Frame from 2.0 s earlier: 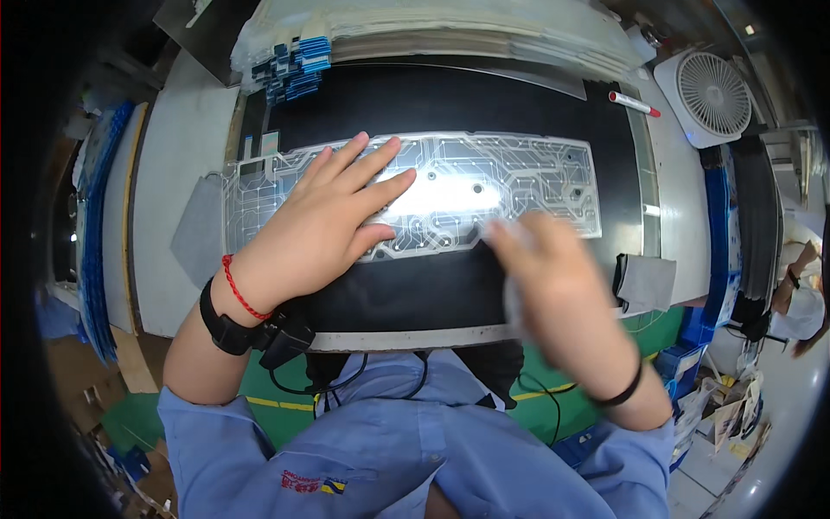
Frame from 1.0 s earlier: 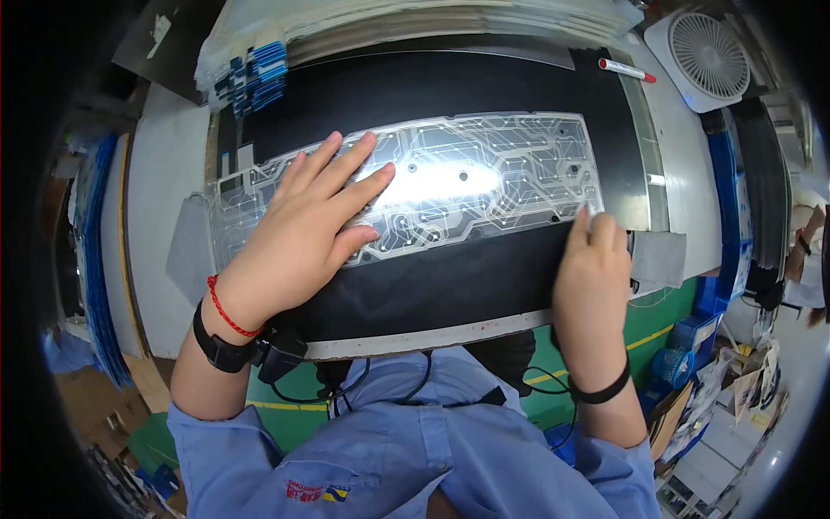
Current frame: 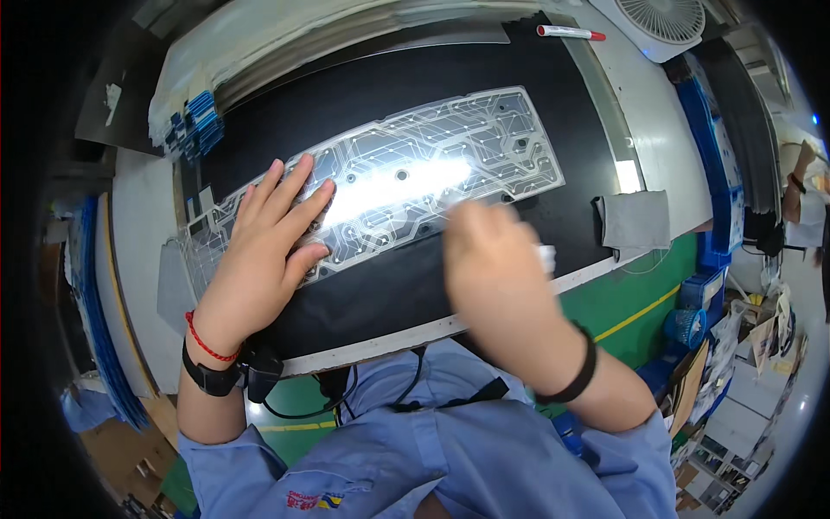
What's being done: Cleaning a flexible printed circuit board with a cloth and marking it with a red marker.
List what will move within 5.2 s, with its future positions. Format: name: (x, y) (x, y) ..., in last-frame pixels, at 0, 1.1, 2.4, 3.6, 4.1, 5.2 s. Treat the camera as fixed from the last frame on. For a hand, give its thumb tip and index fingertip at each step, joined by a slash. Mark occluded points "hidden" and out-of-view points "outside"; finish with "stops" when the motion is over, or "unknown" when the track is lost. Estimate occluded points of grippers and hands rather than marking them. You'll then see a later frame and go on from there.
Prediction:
white wiping cloth: (543, 257) (509, 275) (566, 253) (536, 191) (540, 185) (570, 246)
right hand: (461, 262)/(461, 242) (425, 294)/(426, 279) (478, 276)/(481, 263) (541, 229)/(529, 189) (519, 228)/(520, 211) (488, 248)/(491, 229)

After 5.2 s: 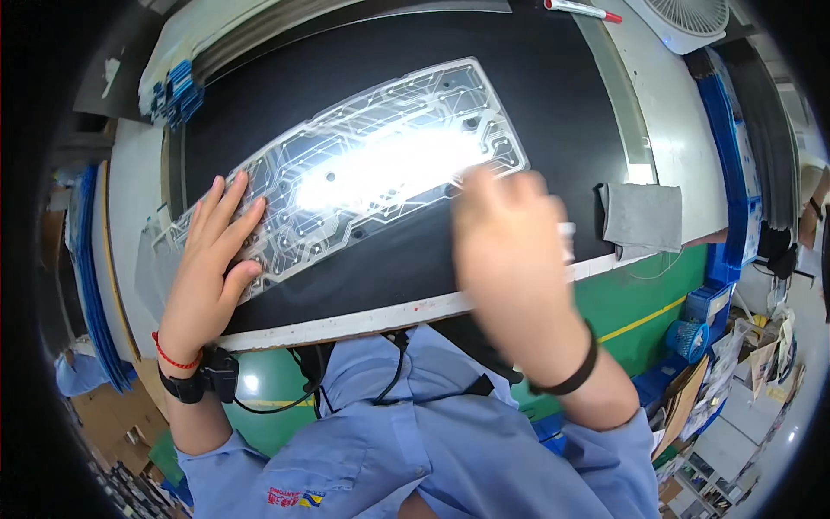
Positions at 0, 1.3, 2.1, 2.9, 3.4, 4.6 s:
white wiping cloth: (563, 237) (526, 247) (546, 254) (524, 258) (620, 25) (572, 230)
left hand: (247, 265)/(260, 202) (248, 274)/(244, 216) (246, 267)/(246, 211) (242, 273)/(240, 218) (253, 280)/(255, 219) (246, 271)/(253, 212)
right hand: (467, 231)/(473, 211) (452, 268)/(457, 233) (461, 244)/(467, 229) (455, 268)/(457, 231) outside (496, 235)/(492, 181)

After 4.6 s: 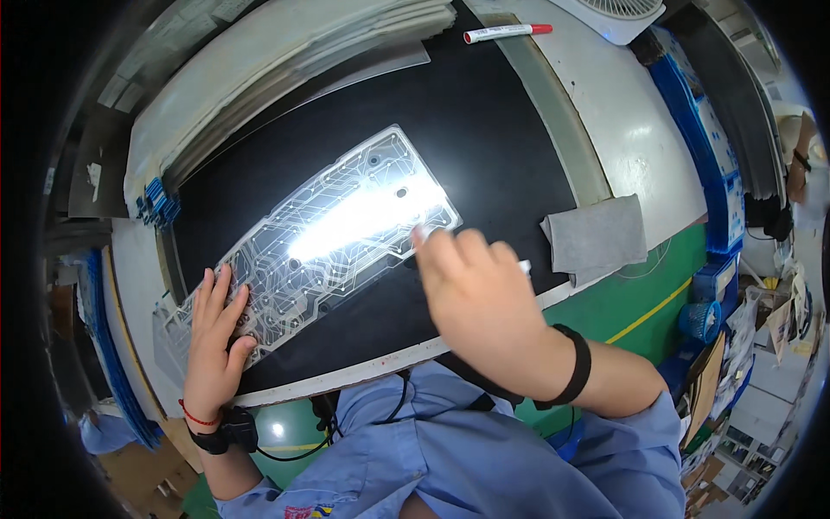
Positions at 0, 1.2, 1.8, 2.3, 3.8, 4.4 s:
transparent flexible circuit sheet: (306, 257) (306, 257) (306, 257) (306, 257) (291, 261) (182, 228)
white wiping cloth: (521, 267) (459, 214) (452, 211) (526, 272) (428, 228) (504, 239)
right hand: (450, 285)/(436, 236) (457, 270)/(451, 236) (448, 273)/(450, 246) (448, 280)/(438, 237) (427, 275)/(413, 236) (504, 264)/(477, 222)

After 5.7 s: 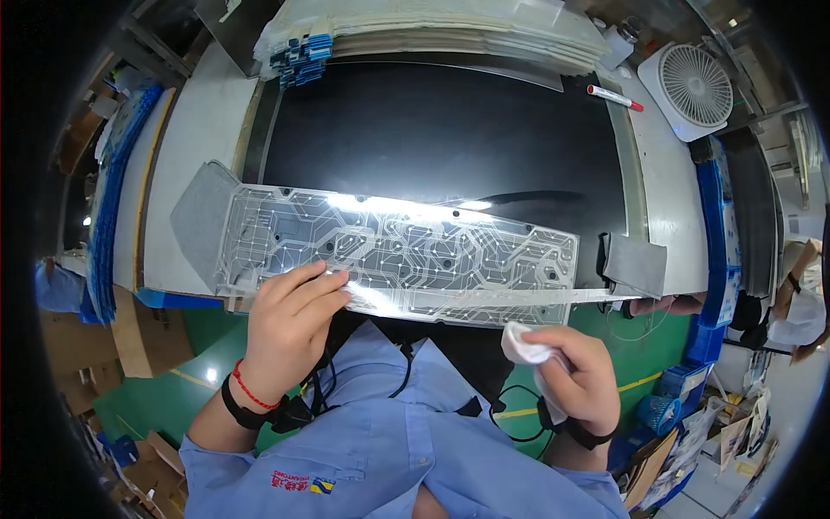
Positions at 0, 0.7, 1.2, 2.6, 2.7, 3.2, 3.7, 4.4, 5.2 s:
white wiping cloth: (528, 346) (526, 328) (459, 320) (503, 356) (520, 372) (695, 80) (640, 59) (428, 216) (562, 231)
left hand: (329, 307)/(341, 297) (370, 347)/(370, 321) (448, 284)/(450, 282) (481, 335)/(487, 326) (482, 344)/(490, 335) (439, 328)/(443, 319) (423, 317)/(429, 306) (407, 340)/(426, 304) (397, 331)/(404, 310)
right hand: (545, 363)/(525, 339) (543, 317)/(526, 303) (497, 320)/(480, 325) (540, 366)/(539, 358) (585, 360)/(571, 359) (690, 83)/(693, 72) (649, 55)/(636, 37) (437, 265)/(426, 217) (536, 268)/(548, 230)

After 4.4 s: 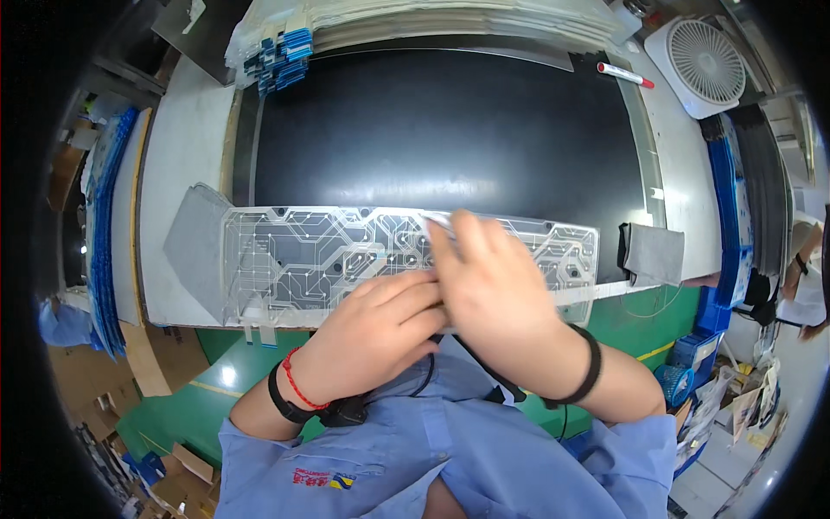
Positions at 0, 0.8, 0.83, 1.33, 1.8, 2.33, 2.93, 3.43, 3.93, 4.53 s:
transparent flexible circuit sheet: (405, 265) (404, 276) (405, 276) (410, 276) (407, 266) (409, 265) (390, 267) stops
white wiping cloth: (436, 223) (577, 224) (587, 232) (594, 238) (528, 213) (395, 201) (400, 209) (384, 211) (485, 212) (569, 227)
left hand: (427, 352)/(443, 316) (415, 343)/(420, 323) (414, 345)/(420, 324) (399, 345)/(405, 323) (385, 334)/(402, 315) (357, 330)/(361, 311) (361, 336)/(360, 316) (363, 343)/(364, 325) stops
right hand: (451, 275)/(434, 225) (552, 264)/(562, 224) (580, 265)/(591, 225) (573, 266)/(587, 239) (525, 257)/(534, 228) (408, 253)/(407, 229) (410, 256)/(401, 226) (391, 266)/(387, 222) (485, 265)/(479, 225) (560, 262)/(569, 215)

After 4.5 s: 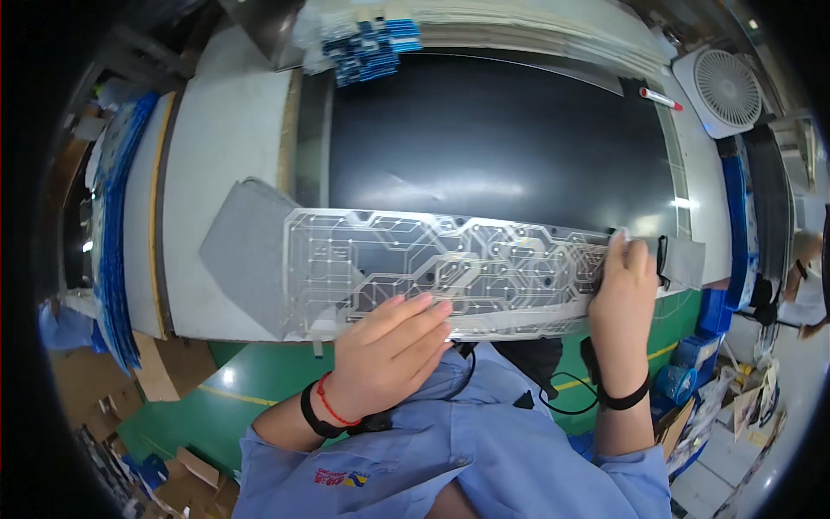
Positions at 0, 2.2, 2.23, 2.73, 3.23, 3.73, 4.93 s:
transparent flexible circuit sheet: (454, 275) (449, 274) (448, 274) (443, 271) (445, 274) (456, 270) (428, 154)
white wiping cloth: (621, 237) (357, 225) (368, 229) (427, 235) (615, 232) (558, 239) (510, 226)
left hand: (437, 344)/(443, 328) (439, 353)/(446, 335) (440, 352)/(447, 334) (444, 349)/(447, 335) (445, 346)/(447, 336) (450, 344)/(454, 331) (333, 116)/(331, 117)
right hand: (613, 268)/(622, 226) (394, 279)/(355, 237) (402, 280)/(363, 238) (467, 278)/(435, 237) (615, 277)/(612, 229) (575, 277)/(551, 225) (531, 258)/(527, 222)

